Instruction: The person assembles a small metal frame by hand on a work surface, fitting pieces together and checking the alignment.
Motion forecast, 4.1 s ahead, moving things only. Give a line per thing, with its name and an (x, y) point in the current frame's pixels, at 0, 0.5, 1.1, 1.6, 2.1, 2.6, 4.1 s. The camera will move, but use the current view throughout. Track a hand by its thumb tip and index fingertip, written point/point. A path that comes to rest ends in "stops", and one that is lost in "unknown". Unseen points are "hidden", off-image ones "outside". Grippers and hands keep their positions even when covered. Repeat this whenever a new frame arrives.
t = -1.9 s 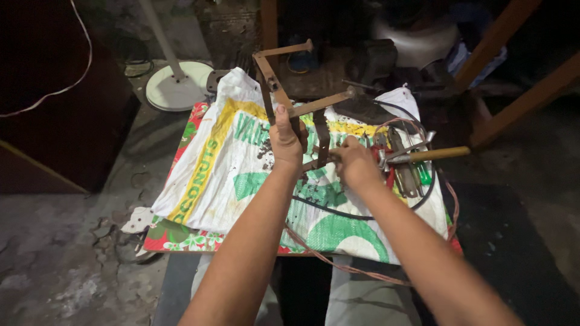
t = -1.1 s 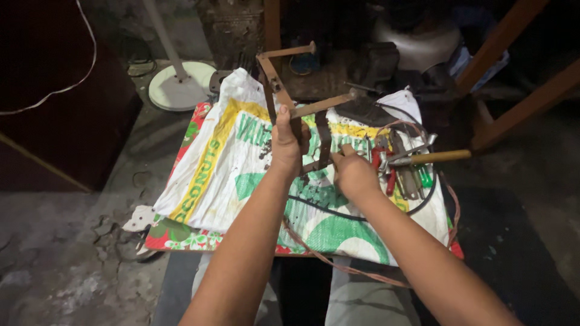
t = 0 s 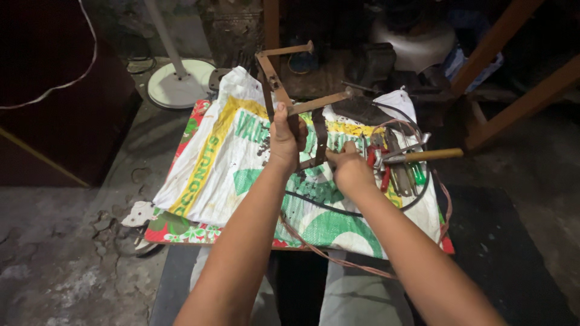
right hand: (340, 165)/(325, 151) (341, 165)/(325, 157) (336, 180)/(323, 164) (346, 172)/(332, 152) (338, 162)/(332, 157) (337, 164)/(329, 160) (340, 163)/(331, 150)

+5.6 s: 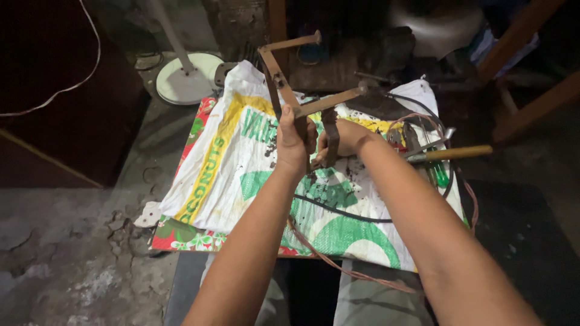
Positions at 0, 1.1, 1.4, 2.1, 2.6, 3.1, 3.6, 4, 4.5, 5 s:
rusty metal frame: (305, 107) (308, 104) (311, 105) (310, 105) (308, 106) (308, 110) (308, 109) (314, 103) (283, 74) (313, 109)
small brown sandpaper strip: hidden hidden hidden hidden hidden hidden (386, 128) (389, 119) (392, 117) (396, 116)
left hand: (284, 107)/(306, 131) (285, 108)/(307, 129) (287, 106)/(309, 129) (287, 104)/(309, 133) (286, 104)/(308, 133) (288, 105)/(308, 136) (283, 116)/(309, 139) (311, 129)/(312, 139) (310, 53)/(305, 59) (364, 104)/(355, 94)
right hand: (319, 161)/(324, 153) (323, 154)/(324, 154) (313, 162)/(315, 151) (331, 155)/(334, 146) (327, 155)/(325, 143) (320, 159)/(325, 151) (389, 114)/(386, 116) (388, 113)/(386, 116) (390, 112)/(388, 116) (394, 110)/(393, 116)

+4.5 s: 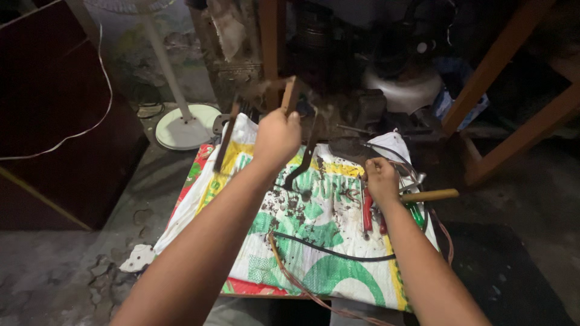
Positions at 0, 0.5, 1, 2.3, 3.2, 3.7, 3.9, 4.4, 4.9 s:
rusty metal frame: (272, 131) (298, 160) (331, 163) (317, 164) (308, 177) (308, 181) (311, 173) stops
small brown sandpaper strip: (371, 167) (374, 165) (387, 161) (376, 112) hidden hidden hidden hidden hidden
left hand: (294, 115)/(291, 119) (342, 156)/(334, 148) (331, 132)/(319, 130) (270, 134)/(274, 147) (268, 135)/(272, 148) stops
right hand: (368, 162)/(367, 165) (371, 160)/(371, 166) (386, 157)/(379, 164) (380, 114)/(377, 110) (306, 138)/(296, 136) (299, 151)/(286, 149) (324, 133)/(316, 128) (324, 134)/(316, 130) (314, 134)/(311, 130)

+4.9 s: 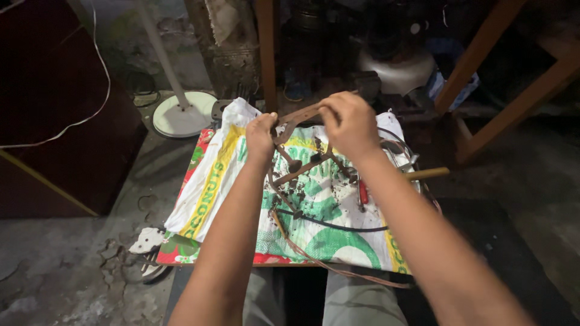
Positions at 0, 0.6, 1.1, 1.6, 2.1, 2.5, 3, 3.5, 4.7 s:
right hand: (318, 107)/(315, 103) (295, 126)/(288, 123) (311, 103)/(310, 105) (323, 104)/(319, 100) (308, 116)/(309, 112) (326, 113)/(323, 107) (314, 122)/(312, 114) (309, 125)/(292, 115) (314, 124)/(301, 118)

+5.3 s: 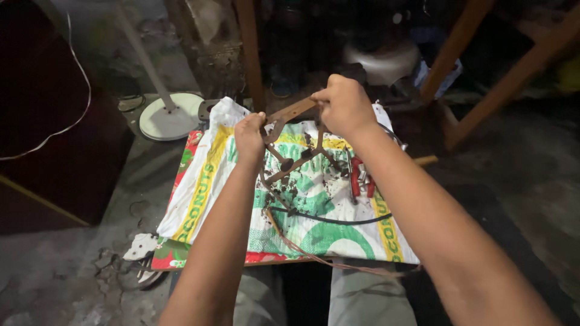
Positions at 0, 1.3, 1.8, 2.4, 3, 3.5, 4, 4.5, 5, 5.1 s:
small brown sandpaper strip: hidden hidden hidden hidden hidden (333, 97) (322, 93) (339, 90) (331, 98) (330, 96)
right hand: (317, 105)/(307, 100) (290, 119)/(280, 122) (286, 124)/(269, 125) (278, 137)/(270, 137) (283, 124)/(280, 127) (334, 88)/(335, 88) (326, 84)/(327, 88) (342, 80)/(345, 87) (335, 108)/(332, 102) (334, 100)/(330, 96)

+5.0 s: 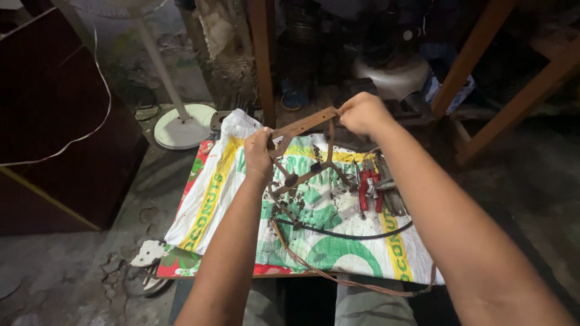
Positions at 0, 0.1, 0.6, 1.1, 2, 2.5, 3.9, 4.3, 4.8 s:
rusty metal frame: (316, 156) (314, 154) (315, 156) (315, 154) (314, 154) (313, 156) (300, 152) (289, 158) (300, 163)
small brown sandpaper strip: (339, 112) (337, 111) (334, 107) (332, 106) (333, 105) (357, 108) (382, 172) stops
left hand: (263, 130)/(269, 144) (263, 130)/(271, 144) (263, 130)/(269, 144) (263, 130)/(272, 142) (265, 130)/(271, 143) (263, 132)/(270, 145) (247, 126)/(252, 136) (235, 140)/(243, 148) (243, 118)/(250, 128)
right hand: (343, 123)/(340, 116) (342, 114)/(338, 111) (338, 110)/(334, 103) (336, 107)/(335, 101) (338, 109)/(339, 104) (364, 103)/(363, 97) (384, 160)/(385, 163) (385, 156)/(385, 163) (388, 156)/(384, 162)

